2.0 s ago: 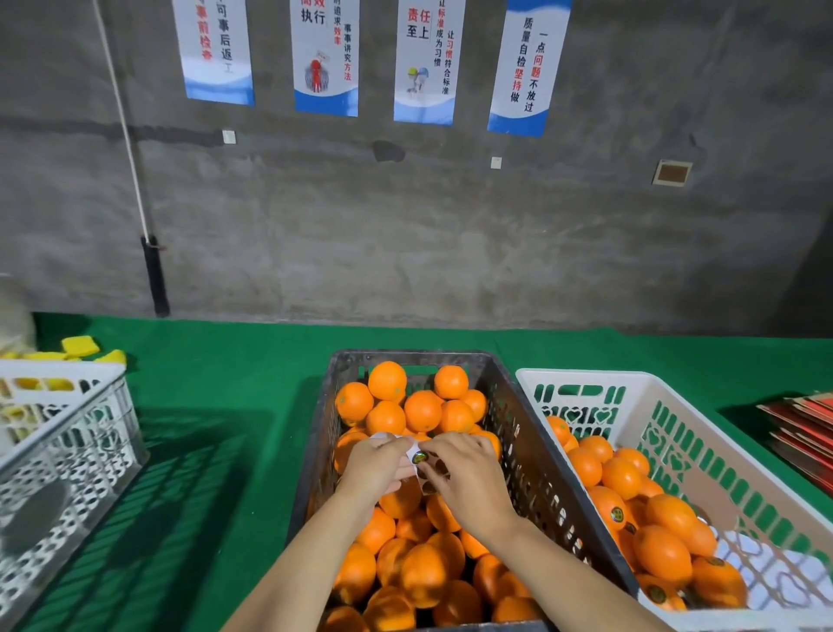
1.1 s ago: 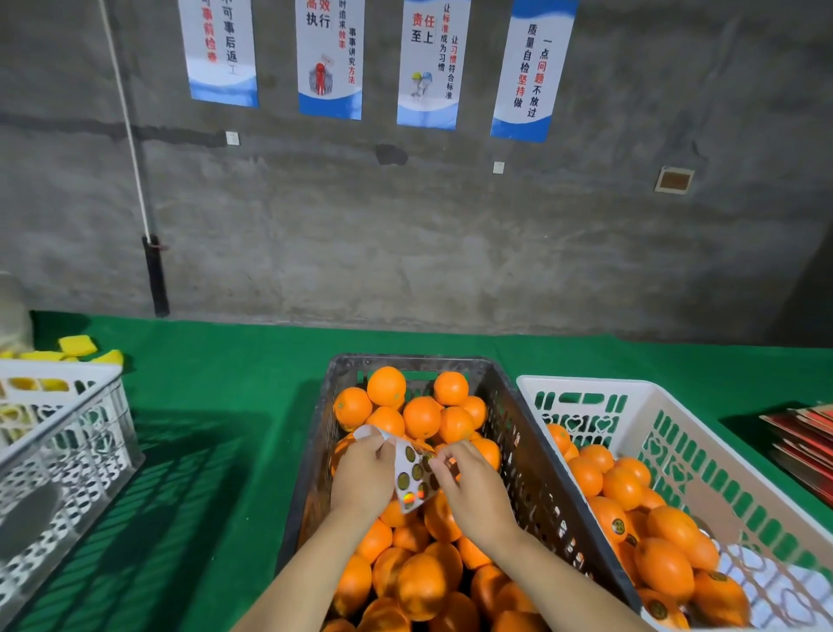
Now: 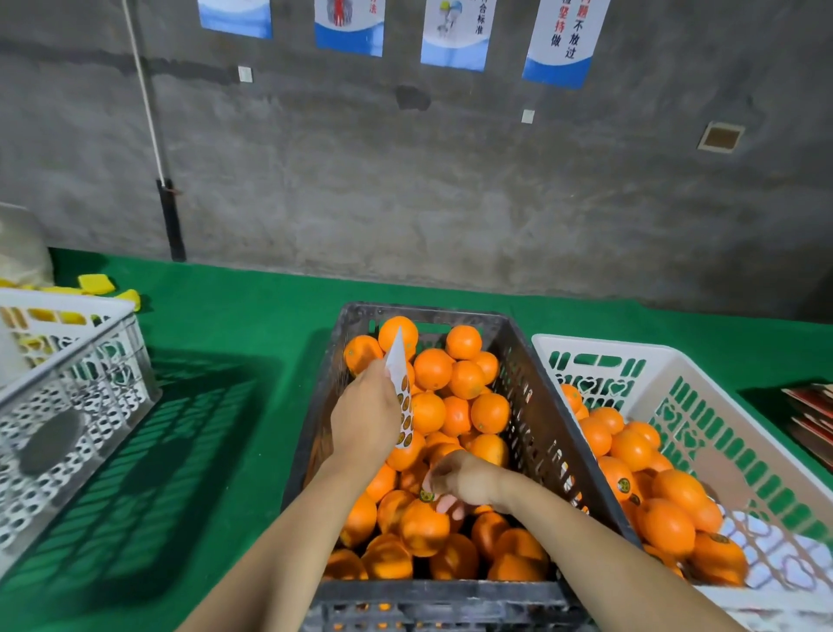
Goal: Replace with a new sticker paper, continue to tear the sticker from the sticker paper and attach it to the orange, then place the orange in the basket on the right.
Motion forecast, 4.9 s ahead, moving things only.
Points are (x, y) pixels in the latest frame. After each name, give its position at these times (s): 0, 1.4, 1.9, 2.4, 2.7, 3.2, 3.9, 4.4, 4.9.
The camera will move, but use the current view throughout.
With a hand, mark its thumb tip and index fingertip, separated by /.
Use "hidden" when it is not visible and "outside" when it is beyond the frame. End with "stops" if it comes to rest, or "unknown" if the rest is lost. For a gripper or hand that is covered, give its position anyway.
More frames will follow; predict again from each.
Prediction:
white sticker sheet: (400, 386) (403, 383) (405, 376) (408, 374) (410, 376) (408, 379) (406, 387) (407, 411) (421, 418)
orange: (424, 528) (424, 528) (424, 528) (424, 528) (424, 528) (424, 528) (445, 454) (575, 362) (650, 448)
small round sticker: (427, 495) (427, 513) (427, 512) (426, 513) (426, 513) (426, 513) (445, 449) hidden hidden
left hand: (382, 372)/(385, 392) (387, 371)/(390, 389) (388, 371)/(391, 377) (390, 376)/(393, 372) (391, 376)/(394, 375) (390, 377)/(391, 379) (388, 376)/(394, 387) (389, 372)/(381, 372) (397, 371)/(388, 406)
right hand: (427, 481)/(426, 490) (422, 503)/(425, 507) (425, 502)/(421, 496) (432, 497)/(424, 495) (432, 498)/(425, 494) (424, 495)/(430, 478) (432, 479)/(454, 443) (591, 369)/(523, 365) (480, 372)/(486, 362)

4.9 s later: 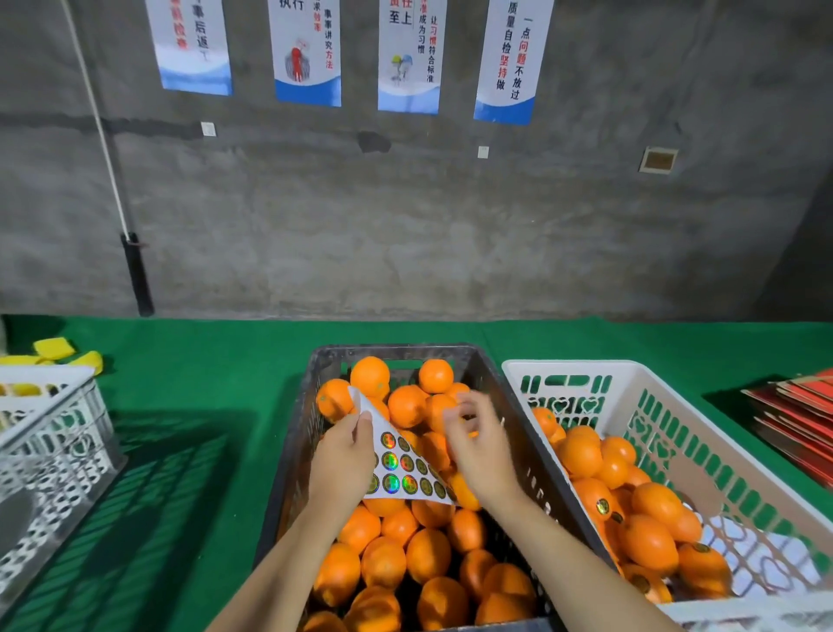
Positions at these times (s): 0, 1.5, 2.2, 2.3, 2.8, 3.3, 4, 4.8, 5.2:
white sticker sheet: (394, 460) (389, 461) (375, 437) stops
small round sticker: hidden (419, 433) (435, 547) (435, 555) hidden hidden hidden hidden hidden
left hand: (367, 414)/(360, 452) (372, 431)/(354, 441) (366, 417)/(349, 393) (365, 418)/(350, 400) (371, 421)/(351, 400) (375, 424)/(363, 410) (375, 424)/(350, 382) stops
right hand: (448, 408)/(454, 396) (421, 432)/(417, 445) (435, 541)/(441, 541) (436, 548)/(443, 553) (441, 571)/(446, 560) (443, 582)/(450, 575) (447, 582)/(450, 579) (432, 595)/(450, 560) (432, 603)/(445, 575)

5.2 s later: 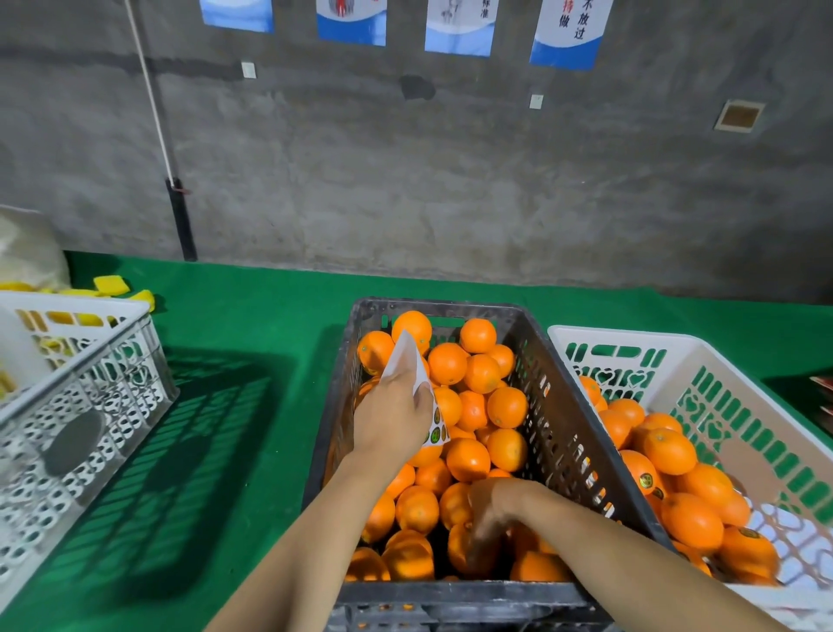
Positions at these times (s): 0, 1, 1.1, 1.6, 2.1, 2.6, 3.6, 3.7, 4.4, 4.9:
white sticker sheet: (418, 386) (432, 418) (439, 427) (423, 400) (417, 383) (410, 400) (424, 414) (423, 412) (420, 414) (417, 407)
orange: (471, 547) (595, 363) (609, 368) (589, 391) stops
small round sticker: hidden hidden hidden hidden hidden (440, 406) (488, 408) (492, 409) (514, 404) (512, 404)
left hand: (421, 378)/(398, 333) (424, 394)/(406, 353) (429, 396)/(422, 377) (413, 383)/(422, 394) (421, 380)/(437, 388) (426, 394)/(423, 400) (433, 401)/(413, 410) (425, 399)/(407, 391) (423, 407)/(405, 412) (422, 405)/(398, 416)
right hand: (464, 551)/(477, 528) (633, 367)/(564, 349) (644, 372)/(576, 350) (459, 398)/(451, 388) (446, 399)/(433, 373) (441, 405)/(435, 390) (491, 420)/(484, 418) (495, 423)/(488, 405) (506, 418)/(495, 425) (510, 403)/(493, 423)

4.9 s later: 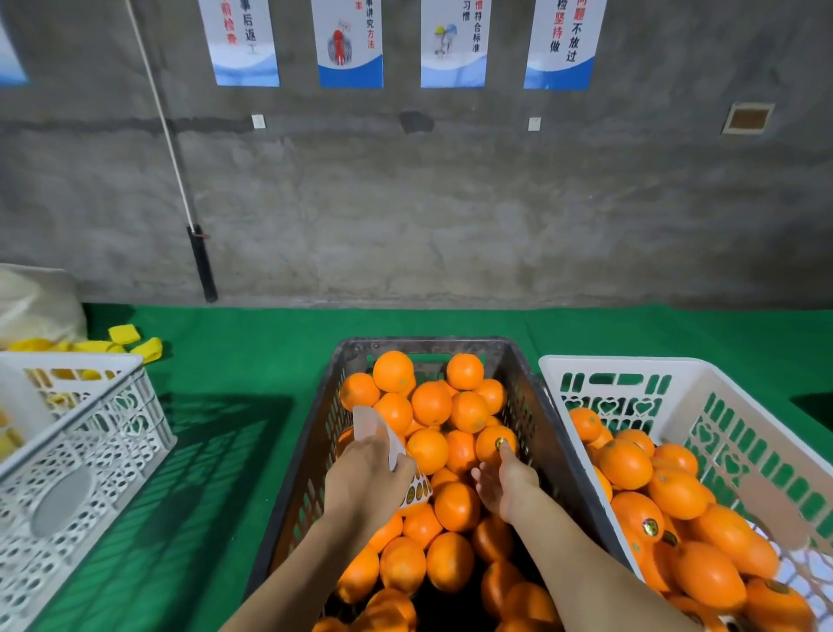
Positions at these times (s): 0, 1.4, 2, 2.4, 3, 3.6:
white sticker sheet: (392, 456) (397, 453) (403, 462) (388, 458) (382, 469) (377, 481)
orange: (496, 444) (571, 404) hidden hidden hidden hidden
left hand: (397, 453)/(372, 466) (396, 438)/(368, 420) (399, 433)/(396, 446) (382, 433)/(384, 439) (402, 435)/(398, 454) (405, 435)/(397, 447)
right hand: (499, 444)/(483, 465) (598, 409)/(521, 393) (455, 410)/(455, 397) (402, 462)/(407, 441) (401, 463)/(396, 443) (405, 461)/(402, 453)

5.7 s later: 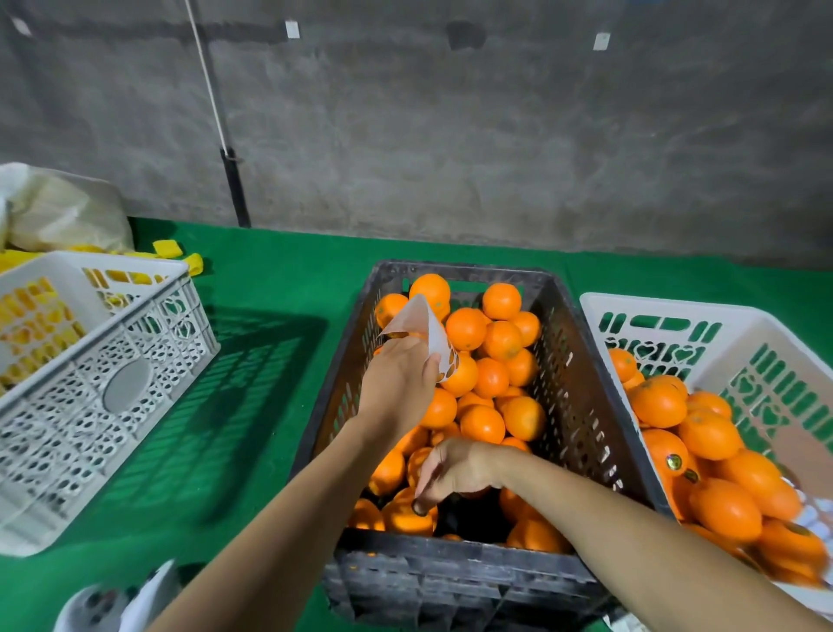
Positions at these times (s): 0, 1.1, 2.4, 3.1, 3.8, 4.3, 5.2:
white sticker sheet: (424, 334) (428, 338) (424, 354) (411, 337) (410, 348) (408, 344) (421, 342)
left hand: (433, 349)/(422, 364) (432, 348)/(421, 352) (413, 339)/(417, 354) (440, 348)/(432, 351) (439, 347)/(438, 347) (437, 346)/(444, 347) (434, 353)/(421, 371)
right hand: (414, 508)/(408, 500) (415, 537)/(388, 496) (549, 308)/(541, 309) (441, 359)/(436, 345) (444, 362)/(441, 351) (449, 358)/(442, 361) (446, 367)/(448, 374)

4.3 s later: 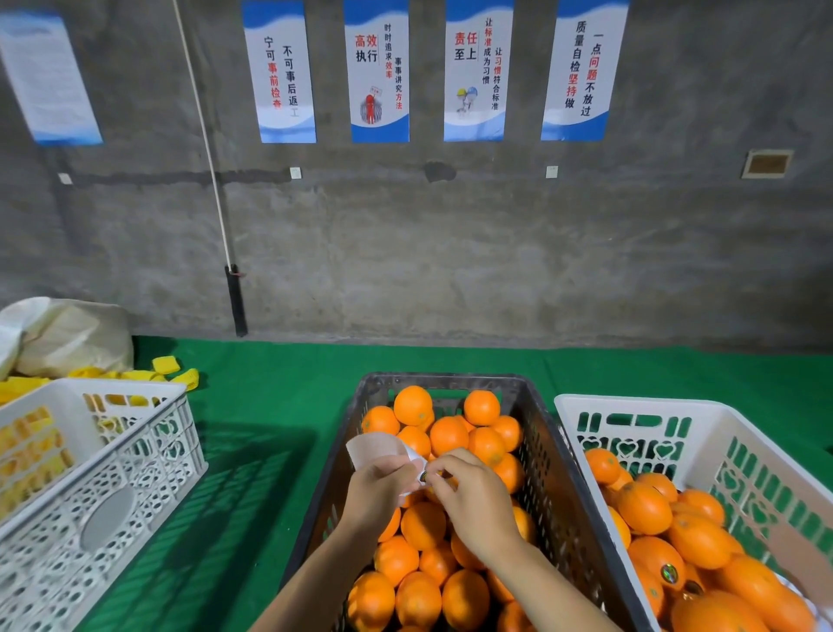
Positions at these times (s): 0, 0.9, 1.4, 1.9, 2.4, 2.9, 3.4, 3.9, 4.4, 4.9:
white sticker sheet: (391, 461) (402, 459) (410, 466) (398, 528) (395, 489) (398, 488) (398, 484) (378, 456) (429, 509) (377, 454)
orange: (449, 435) (449, 435) (449, 435) (449, 435) (449, 435) (449, 435) (449, 435) (447, 436) (481, 416) (617, 441)
small round sticker: (424, 477) (426, 491) (478, 464) (455, 451) (448, 429) (448, 431) (450, 431) (449, 432) (495, 403) hidden
left hand: (418, 462)/(424, 462) (416, 469)/(403, 489) (413, 477)/(404, 456) (400, 486)/(392, 485) (406, 477)/(403, 486) (410, 470)/(405, 488) (410, 469)/(403, 486) (391, 479)/(397, 478) (389, 451)/(380, 469) (414, 468)/(397, 507)
right hand: (430, 473)/(423, 477) (427, 483)/(429, 491) (479, 468)/(484, 465) (459, 455)/(459, 455) (451, 435)/(451, 434) (454, 438)/(453, 434) (453, 462)/(450, 418) (442, 452)/(454, 410) (470, 421)/(494, 406) (629, 449)/(629, 463)

